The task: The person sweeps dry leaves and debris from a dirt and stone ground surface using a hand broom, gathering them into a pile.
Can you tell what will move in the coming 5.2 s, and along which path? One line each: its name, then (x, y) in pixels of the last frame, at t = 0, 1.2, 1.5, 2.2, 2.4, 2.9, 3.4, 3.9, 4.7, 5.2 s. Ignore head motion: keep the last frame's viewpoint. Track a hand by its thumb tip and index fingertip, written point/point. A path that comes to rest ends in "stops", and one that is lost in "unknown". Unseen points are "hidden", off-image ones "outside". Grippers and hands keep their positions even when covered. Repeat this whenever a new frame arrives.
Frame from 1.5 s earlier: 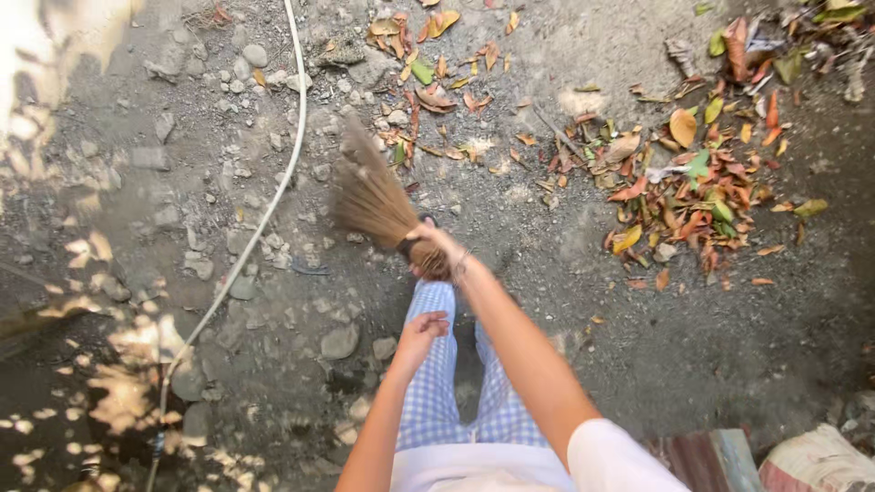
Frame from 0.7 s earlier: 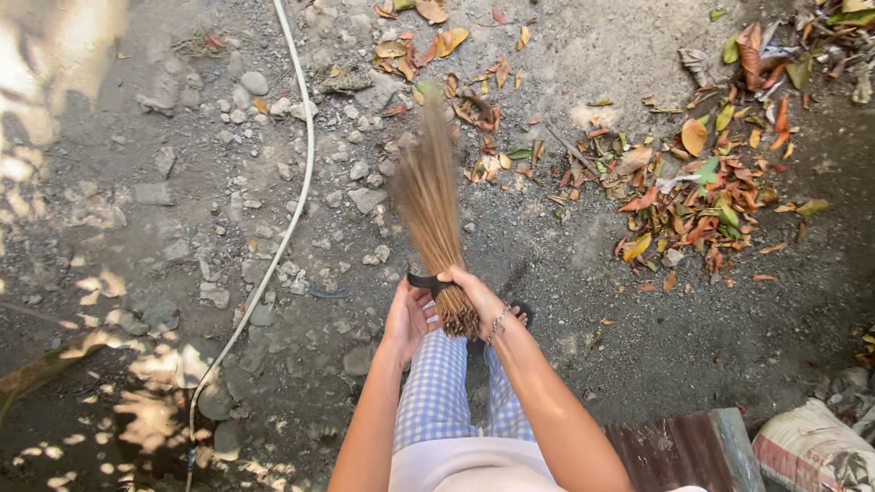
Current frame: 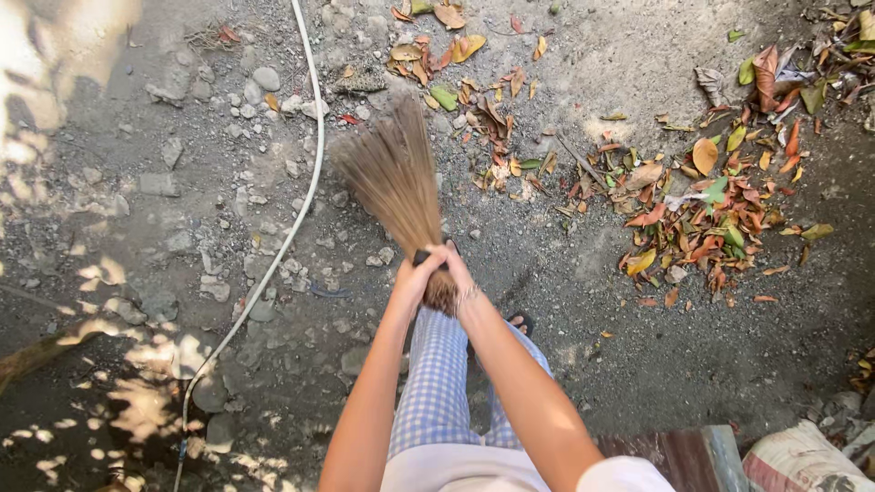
brown stick hand broom: (410, 212) (445, 210) (440, 204) (574, 246) (518, 262) (611, 260) (708, 253) (535, 204) (435, 88) (481, 41)
pile of dry leaves: (697, 219) (697, 219) (697, 219) (697, 219) (697, 219) (697, 219) (723, 206) (695, 198) stops
left hand: (439, 252)/(440, 249) (425, 282)/(425, 270) (470, 260)/(466, 252) (583, 312)/(577, 299) (554, 326)/(540, 313) (620, 326)/(617, 314) (708, 311)/(696, 302) (550, 256)/(553, 259) (476, 209)/(483, 208) (458, 209)/(467, 208)
right hand: (432, 243)/(424, 250) (426, 269)/(413, 275) (463, 250)/(453, 262) (584, 296)/(564, 305) (552, 316)/(537, 322) (630, 312)/(614, 325) (732, 297)/(716, 319) (580, 232)/(567, 250) (482, 108)/(497, 113) (507, 66)/(489, 104)

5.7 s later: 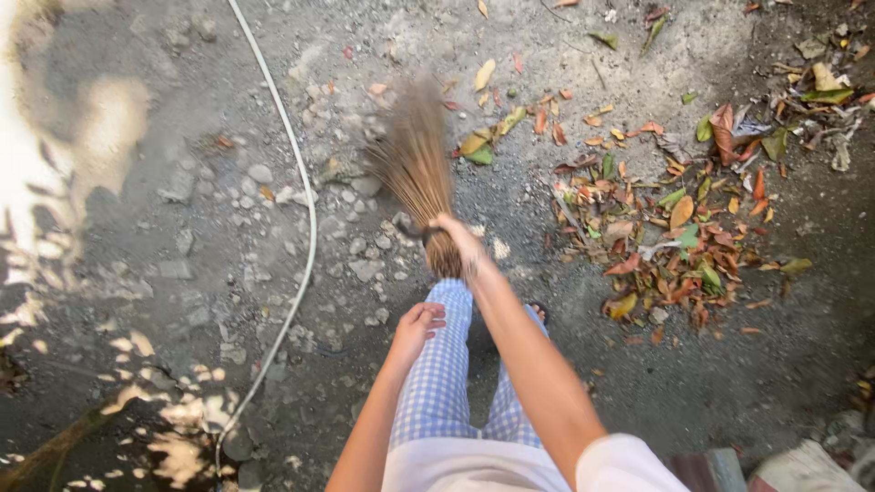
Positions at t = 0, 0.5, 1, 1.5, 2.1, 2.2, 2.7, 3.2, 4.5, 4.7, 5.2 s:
brown stick hand broom: (425, 191) (407, 147) (524, 155) (602, 201) (634, 240) (643, 267) (649, 306) (683, 432) (661, 454) (682, 396) (689, 384)
pile of dry leaves: (667, 246) (667, 246) (667, 246) (667, 246) (749, 265) (756, 267) (762, 285) (668, 212) (668, 212) (794, 330) (813, 286)
left hand: (428, 312)/(439, 309) (431, 297)/(442, 298) (427, 292)/(437, 294) (441, 297)/(451, 302) (479, 301)/(488, 305) (498, 313)/(507, 318) (568, 352)/(570, 350) (574, 373)/(572, 375) (631, 464)/(609, 453) (671, 414)/(645, 425) (681, 400)/(668, 409)
right hand: (434, 217)/(426, 230) (400, 171)/(396, 192) (526, 190)/(510, 200) (603, 240)/(589, 257) (632, 298)/(619, 300) (634, 336)/(612, 344) (643, 315)/(621, 323) (680, 482)/(652, 471) (617, 456)/(604, 452) (632, 401)/(632, 401) (651, 390)/(628, 386)

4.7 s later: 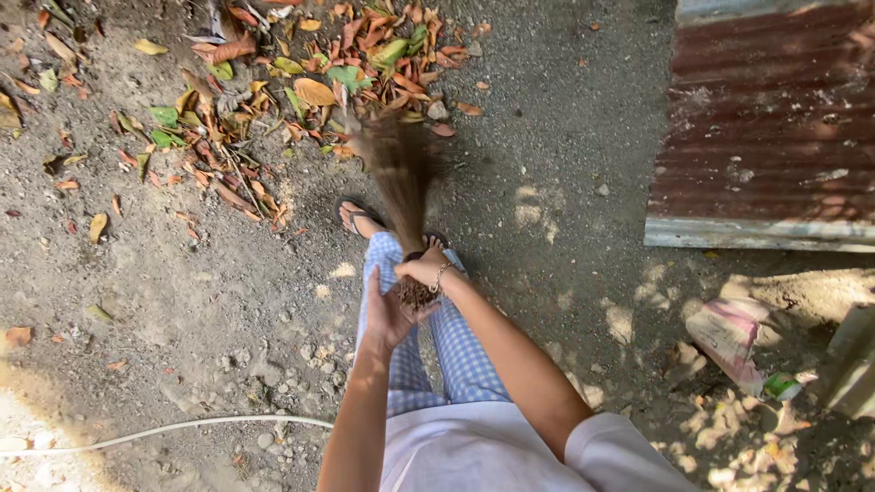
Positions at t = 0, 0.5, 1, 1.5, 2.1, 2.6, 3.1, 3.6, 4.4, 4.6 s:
brown stick hand broom: (406, 212) (392, 203) (429, 188) (346, 163) (405, 115) (424, 135) (361, 144) (444, 54) (447, 30) outside
pile of dry leaves: (314, 96) (274, 75) (244, 63) (221, 64) (229, 61) (222, 48) (220, 42) (240, 33) (219, 4) (215, 18)
left hand: (381, 265)/(421, 268) (381, 239)/(403, 242) (404, 227)/(428, 238) (361, 234)/(391, 232) (348, 235)/(369, 234) (383, 224)/(398, 222) (380, 230)/(397, 226) (411, 193)/(425, 189) (468, 100)/(480, 123) (436, 95)/(450, 113)
right hand: (399, 271)/(421, 253) (377, 261)/(391, 264) (399, 255)/(421, 258) (362, 250)/(383, 252) (432, 214)/(448, 216) (461, 227)/(479, 219) (417, 218)/(435, 210) (455, 137)/(477, 132) (505, 115)/(521, 91) (468, 54)/(495, 55)

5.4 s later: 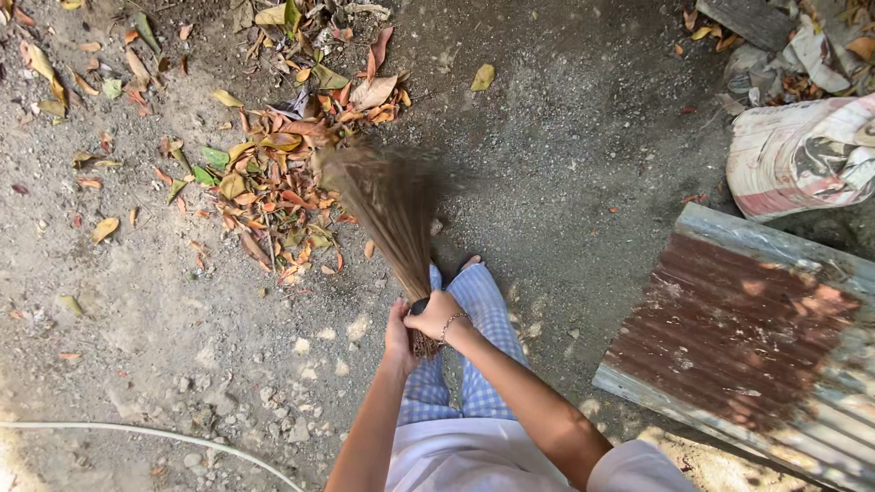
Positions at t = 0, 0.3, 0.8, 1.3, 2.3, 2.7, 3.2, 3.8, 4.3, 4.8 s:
brown stick hand broom: (402, 249) (450, 205) (405, 180) (510, 38) outside outside outside outside outside outside
pile of dry leaves: (280, 178) (272, 178) (272, 162) (286, 137) (267, 165) (279, 180) stops
left hand: (400, 302)/(424, 301) (409, 298)/(429, 295) (427, 260)/(440, 254) (486, 180)/(498, 172) (404, 5)/(421, 26) (396, 28)/(398, 37) (388, 25)/(391, 30) outside outside outside
right hand: (410, 317)/(429, 313) (478, 286)/(501, 267) (482, 252)/(498, 235) (504, 105)/(526, 105) (424, 48)/(435, 36) (385, 48)/(405, 49) (377, 37)/(398, 28) outside outside outside

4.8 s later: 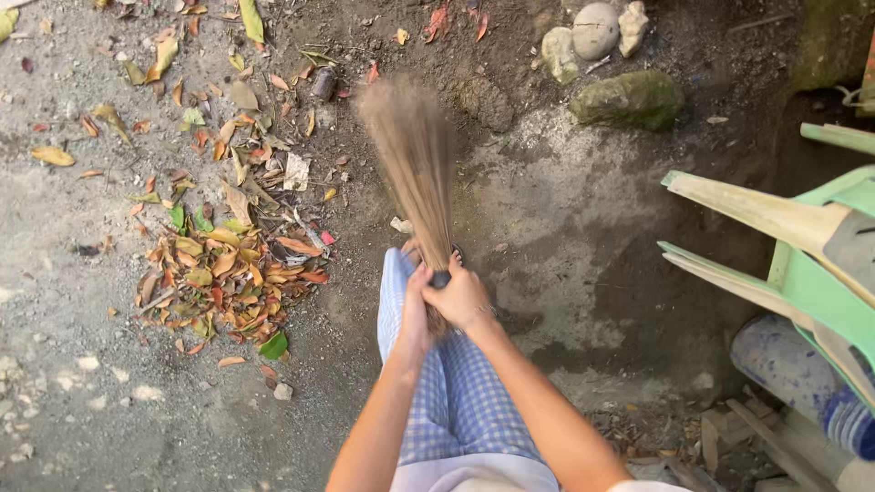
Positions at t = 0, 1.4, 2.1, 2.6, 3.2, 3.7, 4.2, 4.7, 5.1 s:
brown stick hand broom: (424, 208) (400, 16) (505, 43) (441, 83) (454, 75) (388, 124) (315, 121) (316, 89) (271, 122)
left hand: (424, 274)/(431, 268) (329, 244)/(339, 241) (367, 194)/(378, 193) (369, 188)/(380, 186) (381, 206)/(390, 203) (382, 223)/(391, 218) (367, 233)/(378, 227) (355, 224)/(365, 218) (300, 108)/(321, 122)
right hand: (422, 292)/(447, 257) (436, 104)/(447, 79) (483, 125)/(502, 127) (454, 162)/(454, 168) (495, 167)/(495, 167) (450, 203)/(451, 196) (408, 168)/(408, 166) (362, 133)/(368, 145) (382, 146)/(388, 126)

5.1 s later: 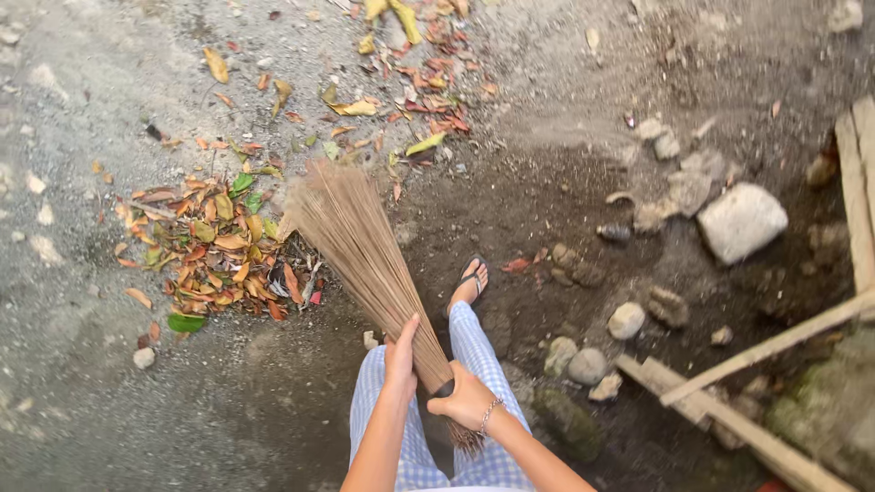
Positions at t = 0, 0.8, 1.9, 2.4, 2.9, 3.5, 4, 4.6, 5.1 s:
brown stick hand broom: (390, 301) (377, 365) (296, 433) (276, 274) (297, 279) (352, 280) (283, 289) (399, 258) (434, 258)
pile of dry leaves: (216, 246) (216, 246) (216, 246) (207, 253) (198, 249) (225, 238) (207, 248) (202, 231) (202, 231)
left hand: (414, 320)/(413, 317) (365, 398)/(357, 395) (364, 483)/(377, 459) (374, 455)/(383, 437) (345, 429)/(355, 413) (349, 441)/(359, 426) (333, 429)/(345, 413) (328, 404)/(342, 395) (404, 314)/(419, 314)
right hand: (435, 402)/(446, 377) (397, 340)/(406, 340) (314, 431)/(332, 424) (304, 270)/(322, 265) (341, 300)/(363, 295) (347, 293)/(357, 303) (291, 310)/(306, 307) (435, 289)/(442, 295) (469, 296)/(473, 305)

